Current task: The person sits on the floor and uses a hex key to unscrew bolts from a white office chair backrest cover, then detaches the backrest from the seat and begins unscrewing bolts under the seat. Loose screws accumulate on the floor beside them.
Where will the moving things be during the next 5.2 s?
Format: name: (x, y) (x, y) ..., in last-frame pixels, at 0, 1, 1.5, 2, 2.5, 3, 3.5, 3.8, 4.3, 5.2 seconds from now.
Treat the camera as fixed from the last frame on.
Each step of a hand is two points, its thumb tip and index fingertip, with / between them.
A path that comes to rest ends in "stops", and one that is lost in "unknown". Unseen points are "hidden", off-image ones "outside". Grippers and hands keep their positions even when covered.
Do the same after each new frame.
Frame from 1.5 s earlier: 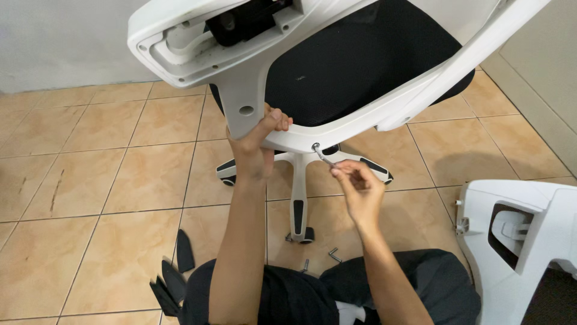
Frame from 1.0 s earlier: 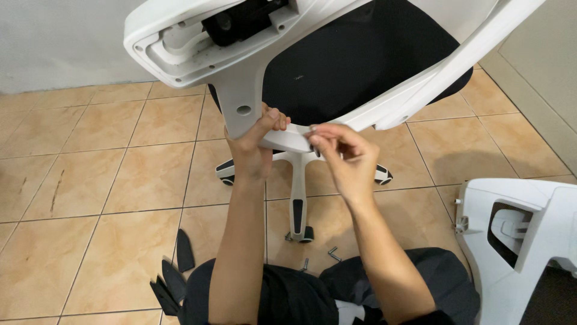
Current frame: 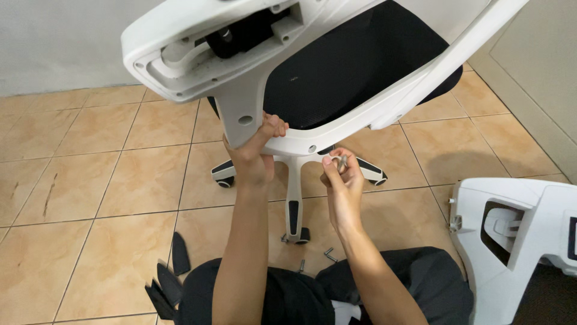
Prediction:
silver hex key: (340, 162) (322, 186) (334, 163) (327, 156) (328, 157) (326, 156) (325, 158) (325, 158) (324, 156) (319, 154)
left hand: (274, 120)/(266, 122) (260, 108)/(254, 114) (266, 112)/(258, 116) (286, 111)/(283, 116) (287, 113)/(284, 116) (284, 114)/(279, 118) stops
right hand: (327, 157)/(330, 154) (302, 149)/(312, 143) (318, 169)/(319, 157) (325, 166)/(328, 158) (322, 164)/(325, 158) (325, 163)/(330, 158) (324, 166)/(317, 164) (324, 164)/(320, 163) (327, 162)/(323, 162) (299, 162)/(303, 149)

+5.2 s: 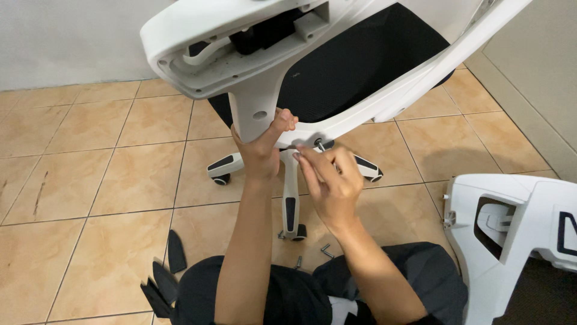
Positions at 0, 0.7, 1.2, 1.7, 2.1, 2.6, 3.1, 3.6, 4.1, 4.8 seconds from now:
silver hex key: (320, 148) (325, 155) (292, 149) (313, 161) (320, 156) (329, 138) (325, 153) (319, 176) (320, 182) (336, 173)
left hand: (285, 111)/(281, 114) (278, 112)/(274, 115) (279, 113)/(275, 117) (278, 113)/(272, 116) (277, 115)/(271, 120) (278, 114)/(272, 120) (276, 114)/(272, 117) (278, 115)/(274, 117) (283, 123)/(278, 122) (279, 125)/(274, 128)
right hand: (299, 156)/(304, 143) (342, 162)/(345, 158) (288, 164)/(288, 152) (285, 180)/(285, 174) (321, 173)/(330, 156) (324, 148)/(338, 140) (319, 152)/(324, 146) (312, 148)/(322, 140) (309, 154)/(323, 144) (314, 163)/(326, 151)

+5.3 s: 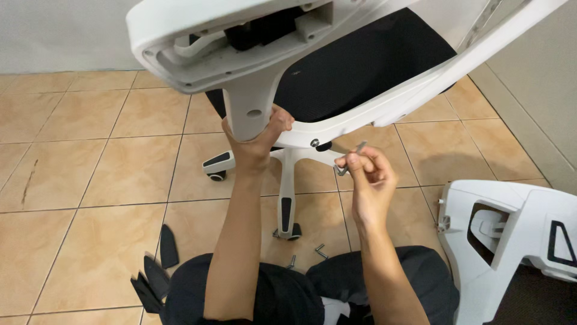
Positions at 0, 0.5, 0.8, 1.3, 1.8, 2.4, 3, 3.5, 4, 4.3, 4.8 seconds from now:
silver hex key: (349, 160) (342, 153) (340, 152) (340, 150) (314, 147) (341, 146) (329, 168) (304, 211) (289, 237) (282, 238) (297, 246)
white office chair with black seat: (329, 72) (329, 73) (327, 73) (328, 74) (327, 75) (340, 77) (337, 78) (333, 82) (315, 123) (322, 101) (337, 76)
metal backrest bolt: (315, 143) (316, 144) (314, 144) (314, 145) (308, 147) (323, 145) (334, 144) (320, 145) stops
left hand: (283, 112)/(279, 117) (284, 112)/(281, 116) (282, 112)/(279, 115) (284, 112)/(281, 118) (279, 112)/(273, 118) (317, 122)/(310, 122) (315, 126)/(308, 126) (307, 122)/(302, 121) (300, 119)/(297, 118) (295, 123)/(285, 124) (288, 123)/(278, 121)
right hand: (352, 154)/(354, 147) (354, 147)/(353, 145) (351, 146)/(352, 145) (346, 143)/(347, 141) (315, 151)/(320, 140) (353, 147)/(346, 142) (337, 170)/(338, 166) (322, 186)/(317, 192) (290, 248)/(295, 244) (284, 259)/(289, 256) (296, 228)/(293, 225)

